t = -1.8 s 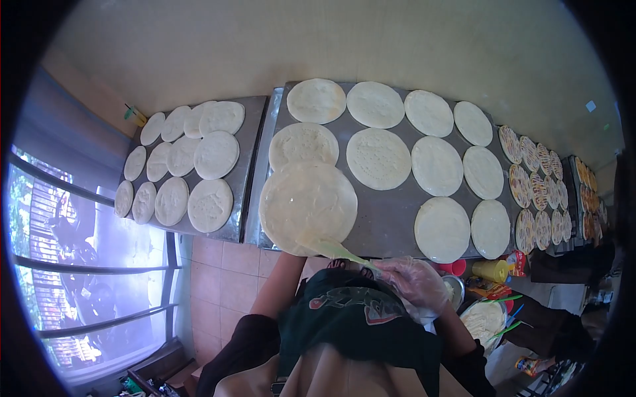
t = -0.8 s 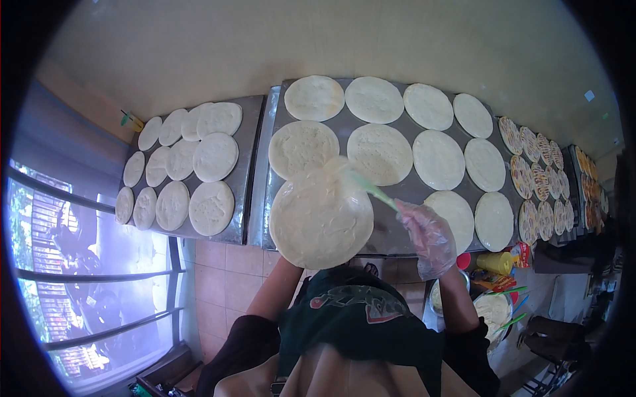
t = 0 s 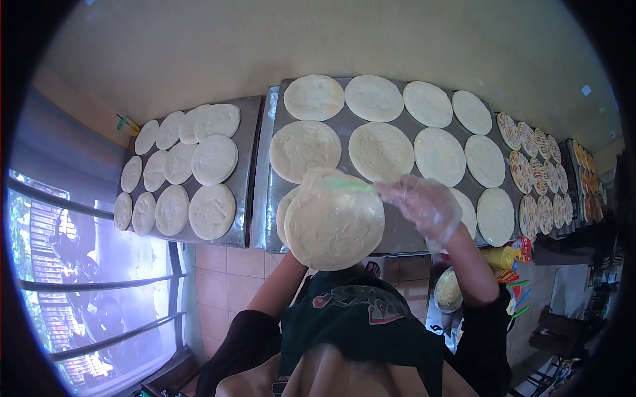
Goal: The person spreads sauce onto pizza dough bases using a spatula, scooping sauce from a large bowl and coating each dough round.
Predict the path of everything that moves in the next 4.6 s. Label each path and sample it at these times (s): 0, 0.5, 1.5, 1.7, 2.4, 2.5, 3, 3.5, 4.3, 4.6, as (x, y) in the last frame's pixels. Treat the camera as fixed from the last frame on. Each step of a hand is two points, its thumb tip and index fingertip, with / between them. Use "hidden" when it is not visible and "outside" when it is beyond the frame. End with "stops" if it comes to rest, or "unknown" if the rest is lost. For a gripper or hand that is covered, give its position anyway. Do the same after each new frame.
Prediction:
green-handled spatula: (353, 186) (366, 156) (454, 226) (471, 242) (512, 322) (499, 331) (464, 336) (462, 338) (505, 345) (515, 345)
round pizza base: (334, 220) (351, 223) (379, 226) (389, 222) (393, 225) stops
round pizza base: (382, 152) (382, 152) (382, 152) (382, 152) (386, 153) (375, 146) (419, 154) (482, 272) (512, 330) (533, 341)
right hand: (396, 197)/(384, 187) (407, 184)/(388, 165) (448, 260)/(455, 249) (462, 272)/(468, 262) (495, 343)/(498, 336) (486, 352)/(492, 346) (462, 355)/(466, 347) (460, 354)/(456, 351) (493, 363)/(491, 356) (494, 369)/(505, 365)

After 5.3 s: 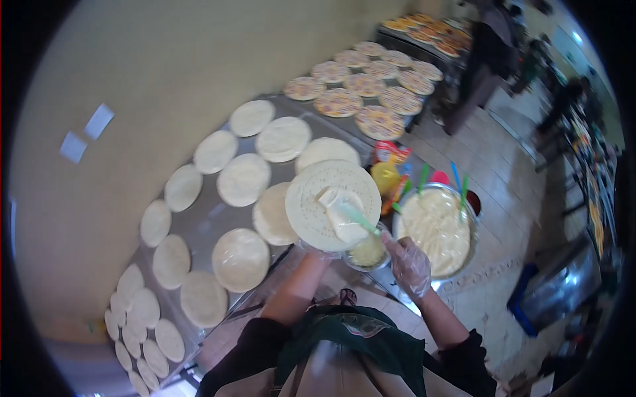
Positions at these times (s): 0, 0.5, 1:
green-handled spatula: (358, 217) (234, 237) (189, 226)
round pizza base: (333, 205) (182, 254) (160, 280)
left hand: (344, 217)/(322, 192) (207, 263)/(185, 250) (161, 284)/(161, 267)
right hand: (398, 250)/(390, 233) (276, 247)/(254, 241) (223, 235)/(206, 229)

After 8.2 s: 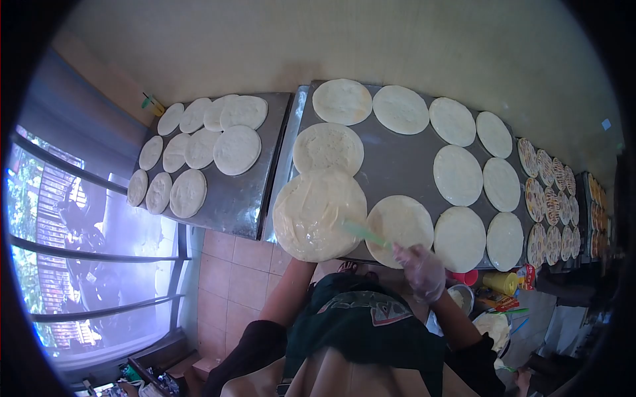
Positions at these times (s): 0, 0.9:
green-handled spatula: (366, 234) (406, 183)
right hand: (407, 259)/(396, 248) (428, 217)/(426, 205)

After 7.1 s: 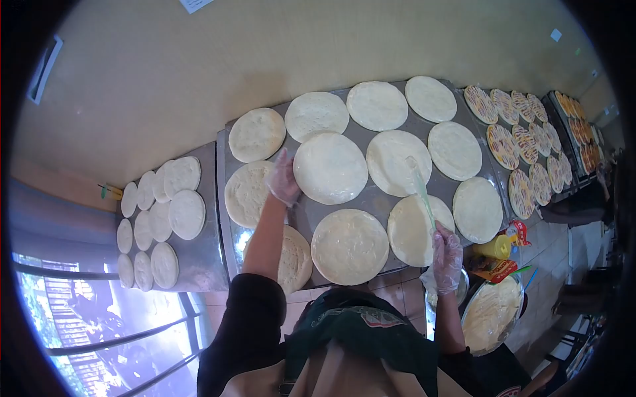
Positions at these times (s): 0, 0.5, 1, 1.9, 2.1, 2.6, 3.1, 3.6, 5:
green-handled spatula: (422, 192) (430, 200) (499, 283) (467, 331) (465, 332) (480, 321) (510, 347) (494, 357) (298, 210)
round pizza base: (317, 116) (317, 117) (310, 107) (444, 290) (451, 299) (457, 303) (505, 316) (515, 298) hidden
left hand: (284, 150)/(306, 149) (288, 122)/(292, 136) (298, 117)/(281, 103) (421, 276)/(429, 284) (432, 282)/(444, 294) (447, 281)/(463, 298) (506, 302)/(517, 315) (515, 285)/(527, 296) unknown
right hand: (437, 235)/(436, 224) (434, 232)/(436, 219) (467, 309)/(474, 299) (464, 343)/(464, 341) (462, 342)/(464, 337) (474, 339)/(472, 333) (494, 365)/(497, 358) (478, 379)/(486, 375) (338, 249)/(323, 236)

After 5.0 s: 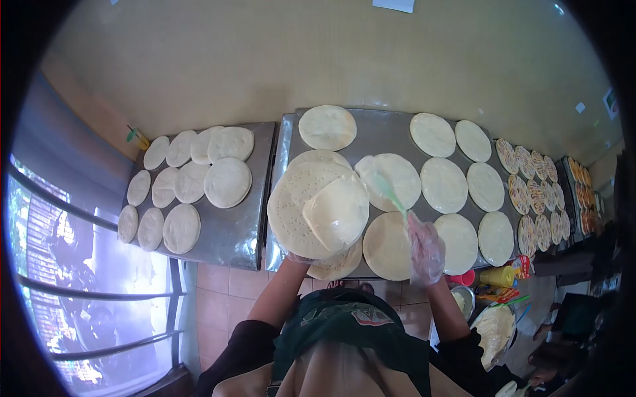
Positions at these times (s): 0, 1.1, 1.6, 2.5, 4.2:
green-handled spatula: (390, 193) (375, 248) (376, 246) (387, 201) (375, 206)
right hand: (413, 233)/(410, 217) (407, 278)/(401, 266) (418, 257)/(413, 245) (423, 239)/(417, 225) (404, 231)/(400, 219)

